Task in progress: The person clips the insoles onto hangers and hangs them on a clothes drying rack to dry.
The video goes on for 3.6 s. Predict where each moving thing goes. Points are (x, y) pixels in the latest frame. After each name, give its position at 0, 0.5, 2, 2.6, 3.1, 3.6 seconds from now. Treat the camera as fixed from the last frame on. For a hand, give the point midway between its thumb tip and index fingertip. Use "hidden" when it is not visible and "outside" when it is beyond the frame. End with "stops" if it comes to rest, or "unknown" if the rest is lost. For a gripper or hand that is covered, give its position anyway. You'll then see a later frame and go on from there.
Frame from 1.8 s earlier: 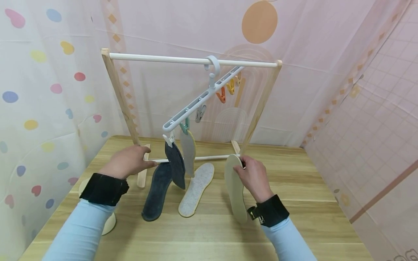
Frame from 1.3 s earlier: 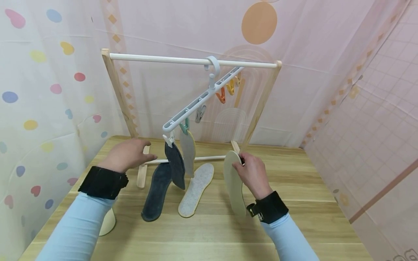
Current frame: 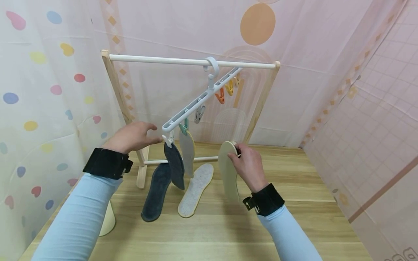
beige insole: (229, 173) (226, 170) (217, 165) (215, 164) (213, 163) (211, 162)
left hand: (151, 136) (157, 131) (170, 118) (178, 118) (183, 118) (187, 115)
right hand: (221, 152) (217, 151) (208, 146) (206, 145) (204, 143) (202, 143)

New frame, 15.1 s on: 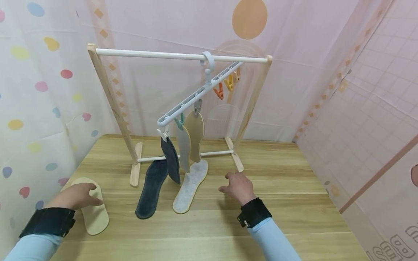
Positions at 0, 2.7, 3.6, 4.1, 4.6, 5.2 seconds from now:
beige insole: (93, 207) (94, 217) (94, 217) (95, 217) (97, 211) (99, 209)
left hand: (91, 194) (88, 212) (91, 205) (91, 205) (89, 198) (89, 195)

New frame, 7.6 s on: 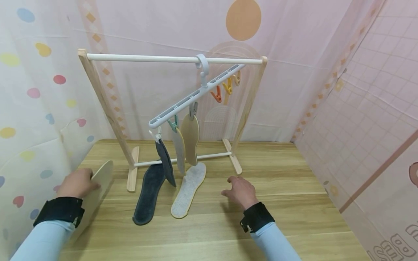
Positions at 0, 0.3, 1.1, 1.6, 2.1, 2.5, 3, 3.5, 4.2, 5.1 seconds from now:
beige insole: (93, 199) (96, 194) (103, 186) (113, 186) (125, 185) (132, 186) (140, 188) (152, 187) (172, 182) (192, 173)
left hand: (88, 182) (91, 179) (99, 174) (107, 175) (118, 174) (126, 175) (134, 177) (145, 178) (163, 175) (185, 166)
right hand: (215, 187) (216, 185) (216, 182) (216, 181) (216, 180) (217, 179) (217, 175) (218, 170) (216, 161) (215, 149)

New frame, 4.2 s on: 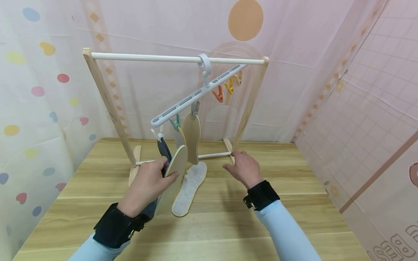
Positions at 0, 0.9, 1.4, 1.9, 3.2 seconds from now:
beige insole: (173, 181) (193, 172) (199, 166) (201, 159) (203, 152)
left hand: (165, 173) (186, 164) (191, 158) (193, 152) (196, 144)
right hand: (217, 160) (216, 148) (218, 141) (219, 132) (218, 115)

